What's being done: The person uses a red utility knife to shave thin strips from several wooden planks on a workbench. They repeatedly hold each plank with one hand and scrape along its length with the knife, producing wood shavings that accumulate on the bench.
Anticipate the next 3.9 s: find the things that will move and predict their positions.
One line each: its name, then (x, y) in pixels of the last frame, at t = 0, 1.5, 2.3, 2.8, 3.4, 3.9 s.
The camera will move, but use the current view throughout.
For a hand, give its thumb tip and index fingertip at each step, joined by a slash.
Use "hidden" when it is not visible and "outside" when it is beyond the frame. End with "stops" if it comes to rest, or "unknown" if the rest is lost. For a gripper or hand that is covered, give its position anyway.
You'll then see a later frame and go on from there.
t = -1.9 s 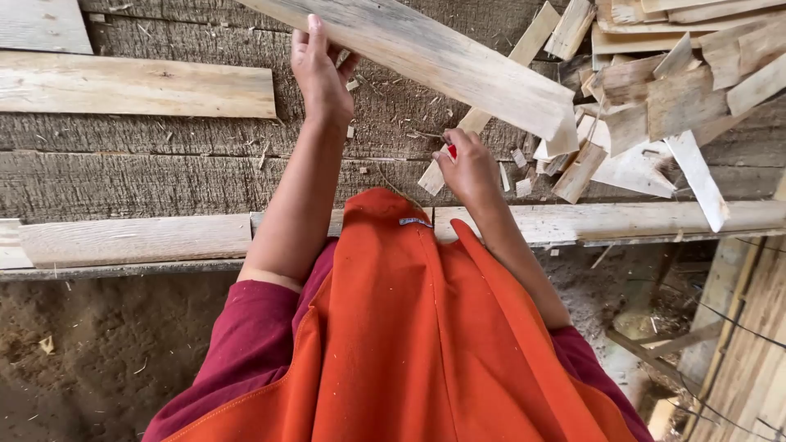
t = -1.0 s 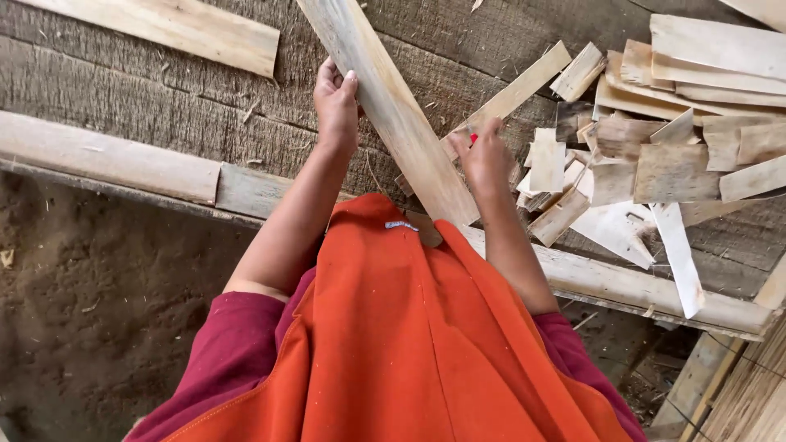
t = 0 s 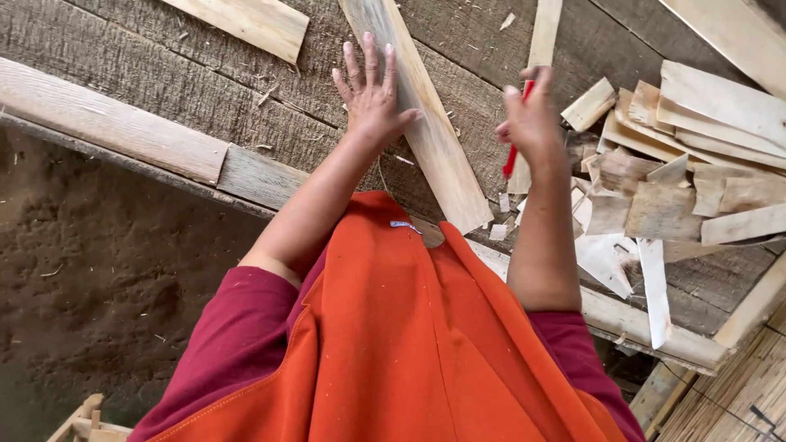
red utility knife: (519, 120) (406, 4) (409, 22) outside outside outside
long grey-streaked veneer plank: (398, 68) (380, 29) (392, 52) (388, 57) outside outside
narrow wooden straightedge slat: (539, 61) (525, 26) stops
left hand: (423, 116)/(387, 44) (421, 114)/(393, 37) (416, 115)/(391, 41) (414, 112)/(387, 34) (423, 114)/(393, 30) (413, 104)/(382, 28)
right hand: (513, 91)/(523, 79) outside outside unknown

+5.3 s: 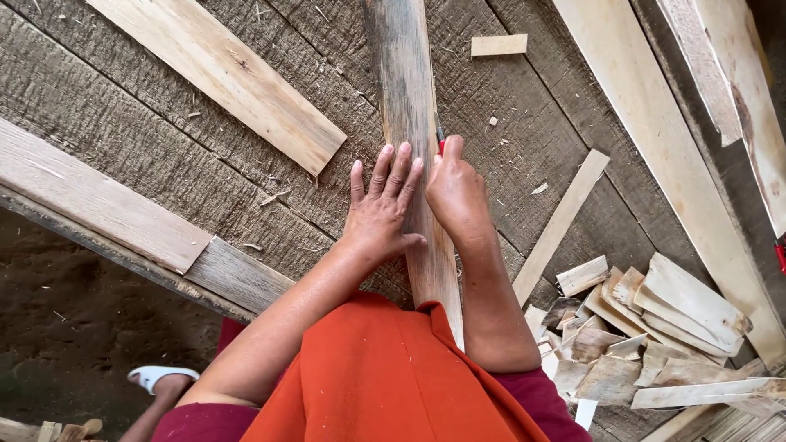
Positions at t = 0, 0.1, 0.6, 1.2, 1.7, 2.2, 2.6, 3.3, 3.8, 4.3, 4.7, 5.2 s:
red utility knife: (442, 150) (443, 155) (443, 162) (444, 167) (448, 199) (446, 202) (447, 212) (445, 213) (449, 232) (452, 256) (455, 257) (456, 275)
long grey-streaked veneer plank: (409, 117) (410, 118) (410, 118) (411, 122) (413, 122) (411, 130) (412, 132) (412, 144) (418, 171) (419, 184) (421, 194) (426, 211)
left hand: (424, 244)/(419, 162) (424, 244)/(419, 163) (425, 242)/(418, 163) (425, 244)/(418, 162) (424, 242)/(418, 162) (423, 264)/(413, 193) (421, 262)/(414, 189) (421, 276)/(425, 202) (420, 282)/(426, 203) (397, 271)/(428, 213) (421, 296)/(430, 226) (427, 299)/(436, 233)
right hand: (438, 161)/(446, 147) (438, 166)/(445, 151) (440, 177)/(448, 163) (441, 180)/(451, 168) (447, 211)/(451, 203) (445, 213)/(452, 200) (445, 225)/(455, 210) (445, 221)/(450, 220) (446, 239)/(453, 239) (452, 265)/(457, 264) (454, 265)/(459, 264) (453, 284)/(459, 283)

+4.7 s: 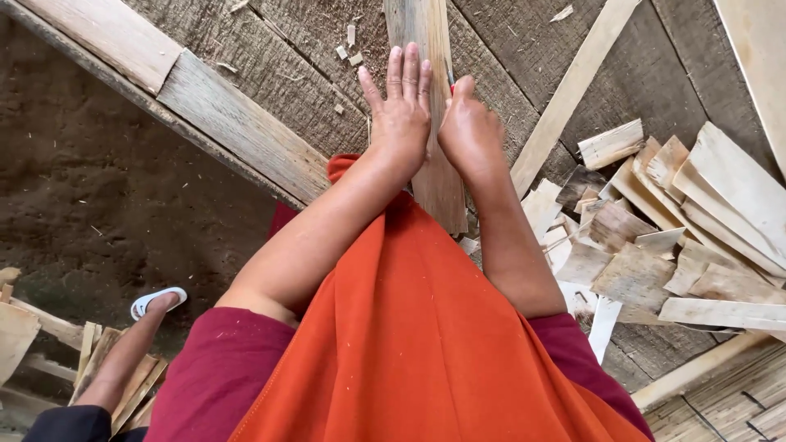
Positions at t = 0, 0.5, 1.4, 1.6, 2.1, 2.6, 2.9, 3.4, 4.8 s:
red utility knife: (453, 91) (455, 120) (457, 147) (457, 154) (458, 170) (459, 169) (461, 188) (466, 192) (461, 183)
long grey-streaked veneer plank: (416, 12) (422, 39) (422, 57) (423, 62) (423, 64) (426, 81) stops
left hand: (417, 154)/(427, 60) (424, 161)/(433, 67) (426, 172)/(452, 101) (409, 177)/(452, 100) (405, 174)/(451, 100) (425, 196)/(455, 112) (429, 198)/(456, 110) (440, 205)/(458, 122) (440, 199)/(453, 119)
right hand: (452, 100)/(458, 102) (451, 131)/(459, 132) (454, 161)/(462, 159) (457, 169)/(461, 164) (457, 183)/(466, 180) (460, 184)/(466, 180) (463, 197)/(467, 194) (463, 202)/(471, 203) (458, 191)/(466, 191)

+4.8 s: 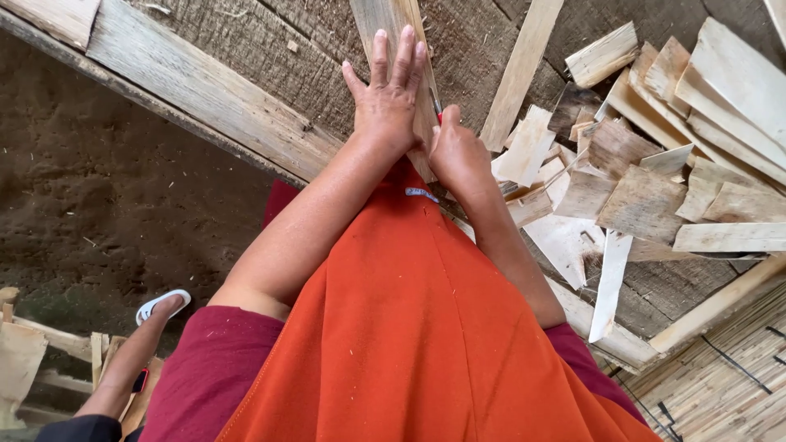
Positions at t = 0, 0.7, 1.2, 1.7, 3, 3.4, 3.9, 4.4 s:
red utility knife: (440, 119) (445, 150) (450, 166) (449, 167) (452, 129) (516, 148) (497, 145) (483, 87)
long grey-streaked veneer plank: (386, 10) (393, 35) (394, 40) (392, 38) outside outside outside outside
long thin wood sliver: hidden hidden hidden hidden (412, 3) outside outside outside
left hand: (420, 142)/(422, 46) (424, 151)/(422, 45) (425, 152)/(421, 45) (425, 152)/(421, 45) (395, 87)/(362, 43) (382, 71)/(375, 58) (384, 53)/(380, 34) (428, 100)/(451, 67)
right hand: (437, 129)/(446, 129) (445, 161)/(452, 160) (451, 176)/(457, 173) (456, 185)/(458, 180) (433, 143)/(452, 137) (488, 155)/(507, 139) (479, 119)/(481, 105) (459, 52)/(471, 28)

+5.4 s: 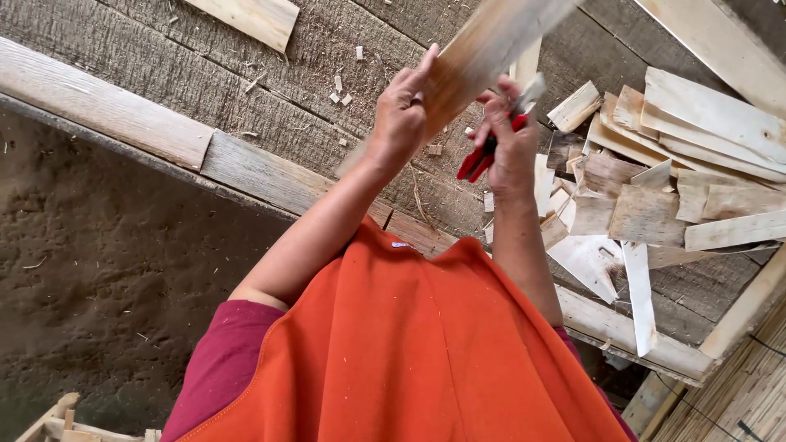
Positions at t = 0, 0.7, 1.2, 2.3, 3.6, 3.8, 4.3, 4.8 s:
red utility knife: (499, 135) (470, 155) (477, 154) (545, 155) (458, 212) (461, 212) (486, 186) (488, 168)
long grey-streaked veneer plank: (485, 43) (456, 100) (322, 77) (306, 101) (341, 104) (340, 105) (330, 104) (325, 100)
narrow wooden straightedge slat: (527, 59) (527, 59) (527, 59) (537, 128) (483, 136) (482, 139) (484, 130) (483, 122)
left hand: (412, 105)/(430, 50) (431, 138)/(446, 68) (362, 127)/(395, 70) (425, 167)/(447, 127) (462, 174)/(481, 127) stops
right hand: (492, 105)/(498, 84) (465, 127)/(465, 134) (442, 158)/(460, 104) (536, 152)/(543, 145) (441, 207)/(482, 178) (442, 207)/(484, 179) (485, 183)/(491, 167) (489, 166)/(495, 159)

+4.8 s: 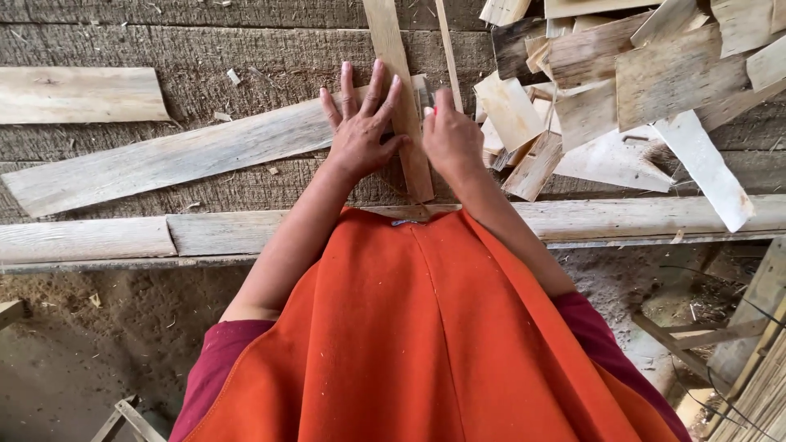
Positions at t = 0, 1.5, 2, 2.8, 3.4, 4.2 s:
red utility knife: (434, 115) (441, 140) (435, 142) (435, 138) (432, 136) (441, 162)
long grey-streaked veneer plank: (219, 149) (211, 145) (209, 146) (205, 148) (195, 148) (195, 145)
narrow wooden straightedge slat: (393, 76) (393, 65) (389, 68) (388, 64) (385, 60) (389, 57)
right hand: (433, 113)/(438, 102) (431, 122)/(440, 117) (413, 108)/(422, 102) (412, 108)/(422, 97) (407, 105)/(420, 90) (422, 135)/(430, 123)

